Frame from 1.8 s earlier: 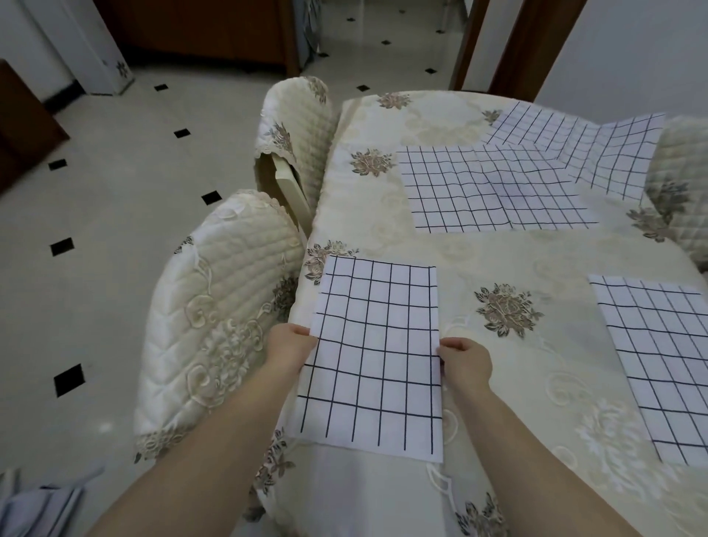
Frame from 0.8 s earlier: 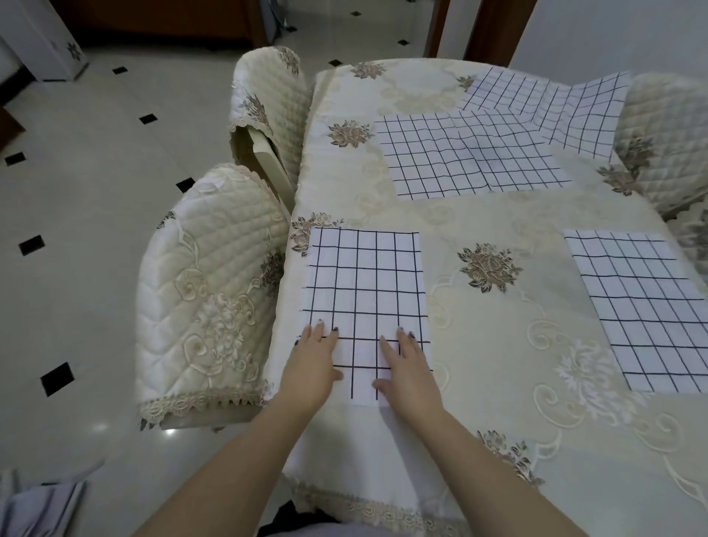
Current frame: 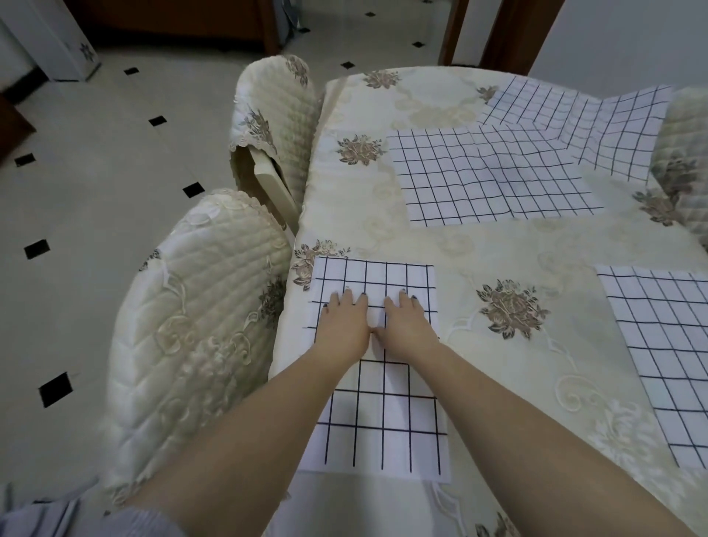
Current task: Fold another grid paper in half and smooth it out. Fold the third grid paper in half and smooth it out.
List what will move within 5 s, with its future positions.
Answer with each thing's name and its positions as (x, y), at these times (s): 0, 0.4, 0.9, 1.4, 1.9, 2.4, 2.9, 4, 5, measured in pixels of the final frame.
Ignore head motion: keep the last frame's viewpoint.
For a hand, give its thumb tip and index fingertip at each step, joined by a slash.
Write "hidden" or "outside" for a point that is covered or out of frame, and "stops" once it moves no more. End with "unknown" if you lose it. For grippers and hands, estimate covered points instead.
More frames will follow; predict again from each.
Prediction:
white grid paper: (373, 360) (373, 360) (373, 360) (373, 360) (365, 388) (370, 364) (373, 346) (362, 335) (362, 335)
left hand: (366, 326)/(361, 292) (368, 297)/(359, 266) (364, 337)/(351, 293) (335, 383)/(322, 343) (290, 400)/(285, 381) (294, 375)/(296, 357) (298, 356)/(301, 341) (271, 351)/(270, 333) outside
right hand: (374, 322)/(389, 293) (364, 305)/(377, 266) (377, 334)/(391, 295) (397, 395)/(413, 356) (441, 424)/(448, 431) (438, 383)/(438, 393) (449, 364)/(448, 370) (369, 343)/(369, 332) outside

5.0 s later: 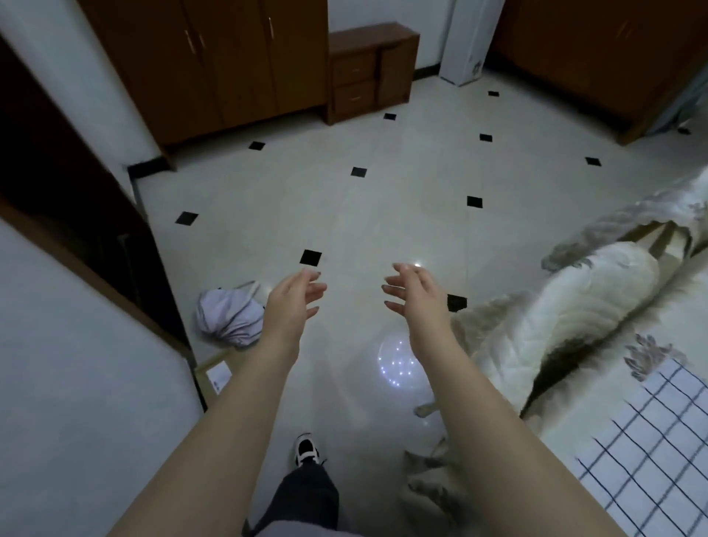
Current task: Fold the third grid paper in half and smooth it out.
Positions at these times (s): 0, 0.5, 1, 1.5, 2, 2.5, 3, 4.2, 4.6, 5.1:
left hand: (307, 277)/(321, 277) (300, 212)/(311, 217) (358, 157)/(365, 162) (438, 115)/(441, 122) (500, 84)/(502, 90) (566, 97)/(565, 105) (685, 98)/(685, 104) outside outside outside
right hand: (401, 268)/(392, 269) (383, 225)/(375, 230) (422, 179)/(414, 182) (493, 142)/(484, 146) (539, 113)/(532, 115) (589, 131)/(583, 132) (703, 134)/(699, 132) outside outside outside

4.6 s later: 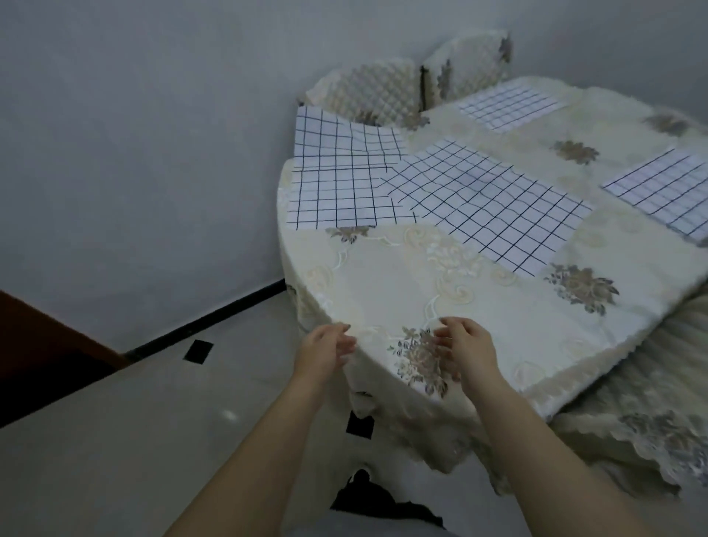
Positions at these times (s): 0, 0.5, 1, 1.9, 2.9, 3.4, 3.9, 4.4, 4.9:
white grid paper: (483, 203) (483, 203) (483, 203) (477, 201) (511, 195) (569, 251) (573, 288) (579, 288) (568, 282)
left hand: (341, 326)/(351, 330) (398, 252)/(405, 258) (392, 191)/(394, 197) (386, 172)/(400, 190) (430, 189)/(442, 207) (474, 219)/(484, 238) (498, 259)/(498, 288) (511, 258)/(521, 263) (479, 220)/(488, 220)
right hand: (448, 322)/(438, 324) (476, 291)/(466, 292) (452, 221)/(447, 216) (404, 192)/(409, 190) (508, 181)/(502, 189) (600, 267)/(603, 259) (581, 322)/(593, 331) (576, 329)/(582, 337) (589, 348)/(586, 348)

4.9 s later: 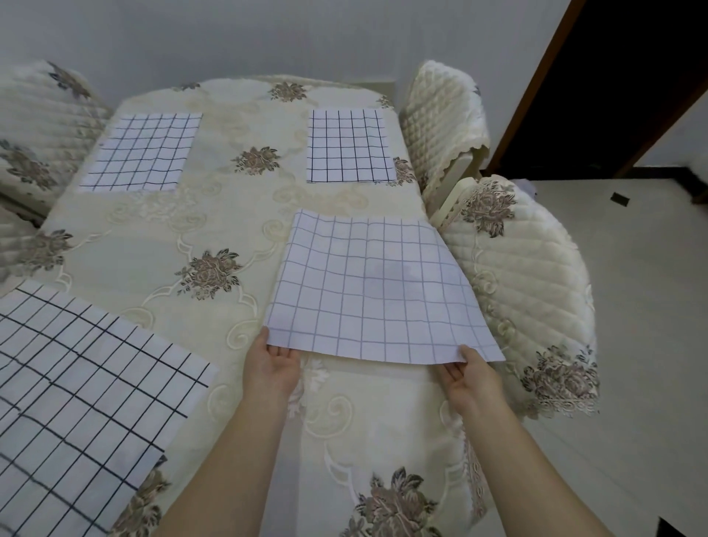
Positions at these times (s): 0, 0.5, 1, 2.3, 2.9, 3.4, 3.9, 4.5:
white grid paper: (376, 288) (366, 289) (354, 292) (326, 319) (353, 323) (375, 310) (387, 311) (391, 314)
left hand: (272, 325)/(281, 318) (238, 311)/(247, 305) (234, 332)/(240, 326) (214, 374)/(218, 370) (277, 359)/(285, 348) (299, 356)/(293, 344) (332, 345)/(325, 342) (339, 355)/(334, 360)
right hand: (454, 345)/(448, 342) (464, 341)/(461, 338) (459, 347)/(455, 342) (410, 331)/(415, 316) (273, 334)/(284, 349) (400, 320)/(415, 335) (434, 346)/(435, 344) (455, 360)/(465, 355)

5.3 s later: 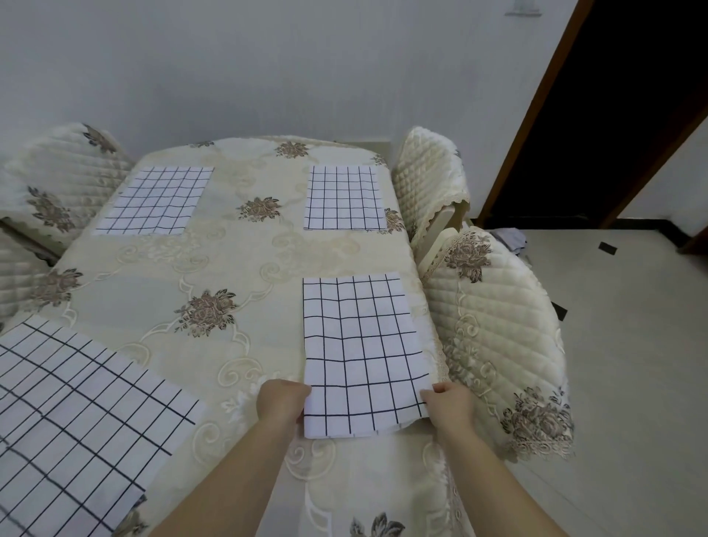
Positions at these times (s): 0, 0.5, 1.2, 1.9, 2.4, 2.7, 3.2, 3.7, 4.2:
left hand: (308, 395)/(305, 398) (302, 393)/(305, 391) (326, 377)/(317, 349) (332, 328)/(323, 309) (337, 303)/(329, 286) (341, 308)/(328, 286) (305, 343)/(295, 324) (337, 401)/(317, 390) (324, 408)/(297, 382)
right hand: (421, 394)/(423, 396) (419, 402)/(426, 408) (357, 383)/(353, 361) (361, 334)/(369, 318) (346, 304)/(351, 283) (355, 303)/(370, 281) (382, 338)/(393, 316) (358, 392)/(380, 357) (384, 396)/(406, 363)

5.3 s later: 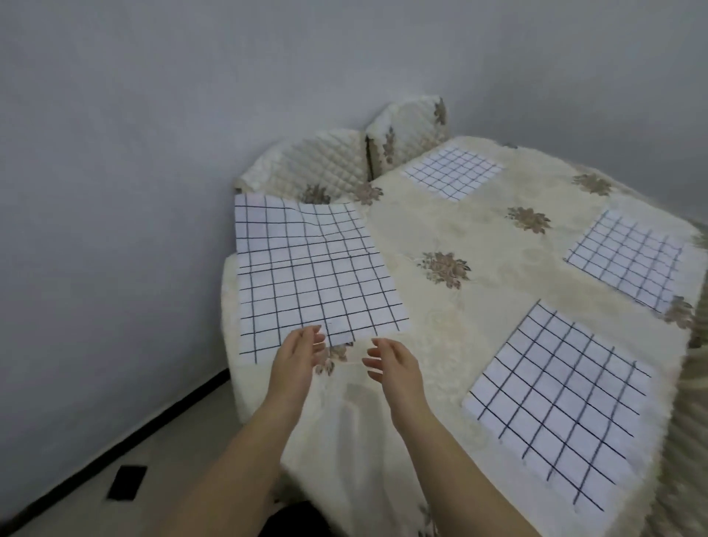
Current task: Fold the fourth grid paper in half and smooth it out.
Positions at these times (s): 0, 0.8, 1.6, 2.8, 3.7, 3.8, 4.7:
white grid paper: (312, 271) (312, 271) (338, 285) (364, 287) (434, 413) (434, 423) (427, 446)
left hand: (307, 328)/(321, 328) (220, 273)/(231, 274) (235, 223)/(243, 227) (299, 218)/(312, 229) (360, 298)/(371, 307) (362, 302)/(371, 310) (344, 336)/(348, 338)
right hand: (380, 342)/(369, 344) (285, 295)/(278, 291) (253, 238)/(254, 229) (359, 245)/(347, 249) (437, 488)/(431, 487) (433, 513)/(431, 516) outside

